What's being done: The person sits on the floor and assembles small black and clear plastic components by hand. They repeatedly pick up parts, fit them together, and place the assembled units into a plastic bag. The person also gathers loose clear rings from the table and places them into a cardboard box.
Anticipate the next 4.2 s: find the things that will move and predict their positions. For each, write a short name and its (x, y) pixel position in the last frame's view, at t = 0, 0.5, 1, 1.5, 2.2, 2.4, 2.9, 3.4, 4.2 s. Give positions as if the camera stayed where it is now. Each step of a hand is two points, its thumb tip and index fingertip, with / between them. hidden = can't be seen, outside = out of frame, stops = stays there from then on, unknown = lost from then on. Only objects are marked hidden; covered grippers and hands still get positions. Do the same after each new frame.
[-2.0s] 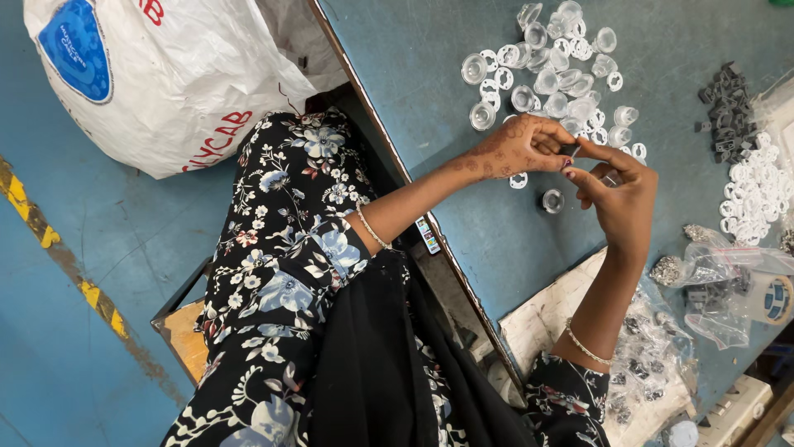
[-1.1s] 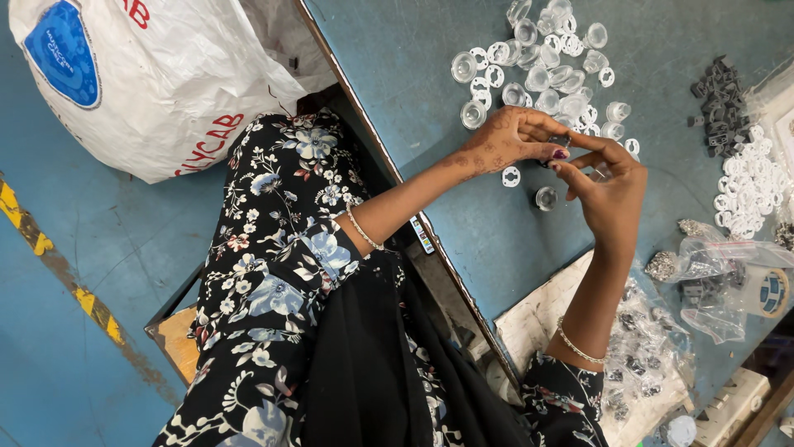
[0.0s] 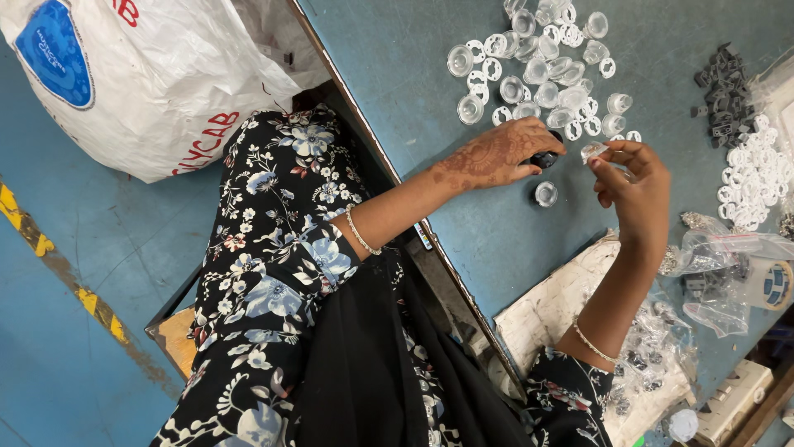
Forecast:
black plastic ring housing: (543, 159) (546, 143) stops
black plastic ring housing: hidden (548, 117) (540, 96) (534, 87) (494, 75) (483, 72) (524, 137) (520, 132) (528, 144)
black plastic ring housing: hidden hidden hidden hidden (510, 84) (532, 88) (567, 138) (562, 140) (559, 148)
clear plastic cap: (593, 153) (578, 157) (561, 159) stops
left hand: (537, 178)/(562, 150) (560, 134)/(567, 108) (547, 108)/(558, 93) (530, 72)/(552, 85) (476, 40)/(493, 52) (500, 57)/(509, 66) (565, 157)/(574, 107) (558, 158)/(571, 127) (560, 165)/(563, 140)
right hand: (595, 161)/(606, 149) (572, 168)/(590, 148) (578, 172)/(587, 161) (601, 154)/(606, 140) (500, 97)/(511, 69) (530, 106)/(543, 73) (562, 162)/(583, 128) (558, 165)/(577, 133) (564, 175)/(573, 142)

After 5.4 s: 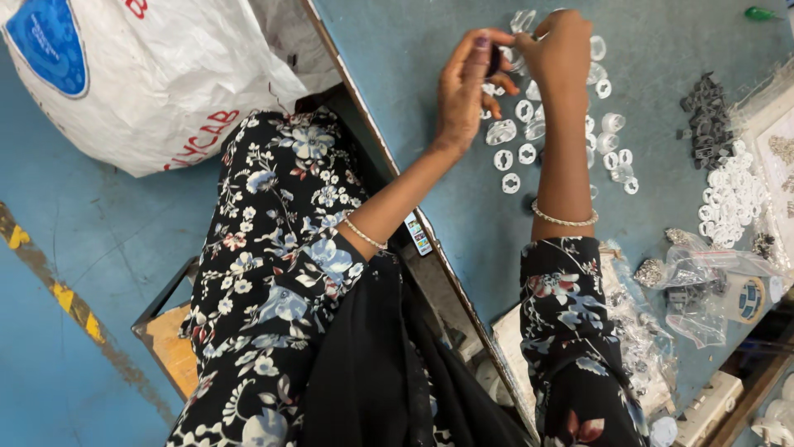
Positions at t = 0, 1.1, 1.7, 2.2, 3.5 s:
black plastic ring housing: (552, 162) (552, 162) (552, 162) (552, 162) (557, 144)
black plastic ring housing: hidden (528, 113) (529, 118) (528, 119) (476, 106)
black plastic ring housing: hidden (560, 115) (566, 120) (565, 123) (486, 74)
left hand: (481, 42)/(507, 41) (567, 130)/(559, 124) (568, 134)/(562, 130) (564, 136)/(564, 123) (477, 51)/(506, 48)
right hand: (520, 33)/(544, 31) (557, 141)/(574, 112) (559, 147)/(581, 113) (562, 146)/(580, 116) (553, 160)/(560, 151)

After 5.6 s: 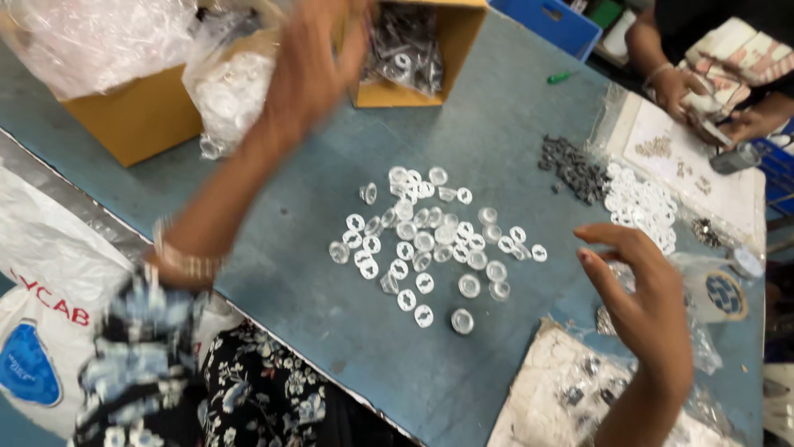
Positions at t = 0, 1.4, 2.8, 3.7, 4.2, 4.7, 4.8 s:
clear plastic bag of clear caps: (236, 87) (236, 87) (265, 102) (283, 248) (300, 330) (287, 293) (286, 285)
handful of clear plastic caps: hidden (407, 237) (434, 212) (255, 130) hidden hidden hidden
left hand: (369, 91)/(366, 71) (395, 235)/(380, 210) (235, 65)/(231, 58) (294, 213)/(270, 214) (285, 256)/(269, 259) (307, 282)/(293, 321) (320, 293)/(301, 323)
right hand: (583, 254)/(582, 233) (405, 254)/(399, 235) (454, 187)/(429, 192) (277, 159)/(286, 144) (375, 266)/(386, 246) (472, 377)/(475, 349) (471, 375)/(472, 350)

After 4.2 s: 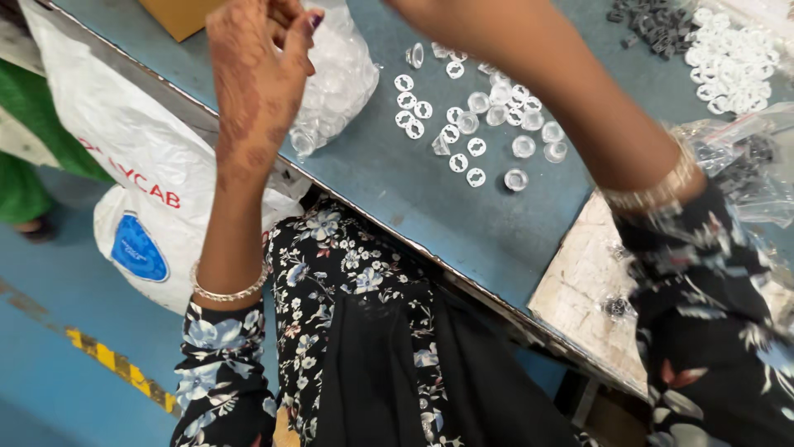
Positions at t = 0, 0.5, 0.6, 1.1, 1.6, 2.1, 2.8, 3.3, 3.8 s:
clear plastic bag of clear caps: (333, 72) (319, 39) (318, 36) (317, 46) (278, 97) (276, 105) (289, 101) (340, 67) (343, 61)
left hand: (314, 7)/(299, 10) (336, 49)/(326, 95) (350, 69)/(333, 99) (372, 88)/(377, 59) (345, 64)/(272, 28) (345, 60)/(352, 72) (373, 67)/(369, 83) (349, 68)/(339, 96) (302, 51)/(320, 68)
right hand: (402, 55)/(412, 40) (496, 197)/(500, 173) (495, 197)/(497, 175) (421, 146)/(415, 135) (429, 25)/(427, 21) (414, 51)/(419, 34) (451, 18)/(459, 3) (472, 17)/(477, 0) (437, 36)/(445, 17)

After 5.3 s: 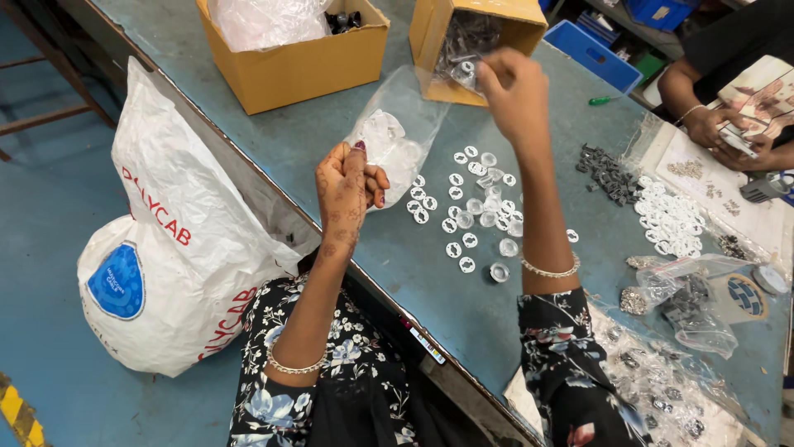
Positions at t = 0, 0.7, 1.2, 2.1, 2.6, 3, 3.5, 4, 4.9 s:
small bunch of clear plastic caps: (489, 166) (491, 167) (497, 92) hidden hidden hidden hidden hidden hidden
small bunch of clear plastic caps: hidden hidden (487, 201) (488, 194) (510, 179) hidden hidden hidden hidden
right hand: (477, 76)/(480, 78) (491, 177)/(485, 161) (489, 109)/(497, 78) (482, 201)/(484, 186) (513, 174)/(507, 169) (489, 175)/(486, 179) (478, 157)/(477, 149) (383, 118)/(379, 96) (468, 219)/(469, 210)

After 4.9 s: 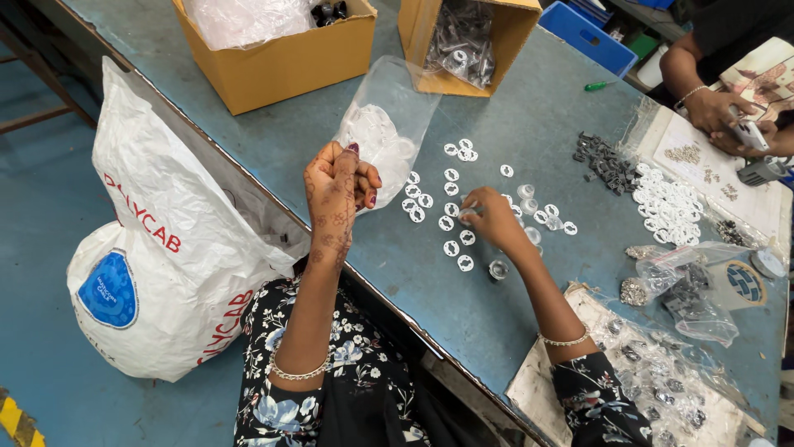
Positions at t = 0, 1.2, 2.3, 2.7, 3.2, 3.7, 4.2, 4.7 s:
small bunch of clear plastic caps: (526, 192) (529, 191) (517, 216) (514, 218) (508, 237) (525, 229) (531, 231) (525, 210)
right hand: (464, 215)/(464, 205) (526, 210)/(535, 190) (513, 225)/(507, 210) (509, 228)/(500, 212) (502, 246)/(494, 230) (516, 239)/(510, 224) (527, 238)/(542, 225) (517, 220)/(520, 202)

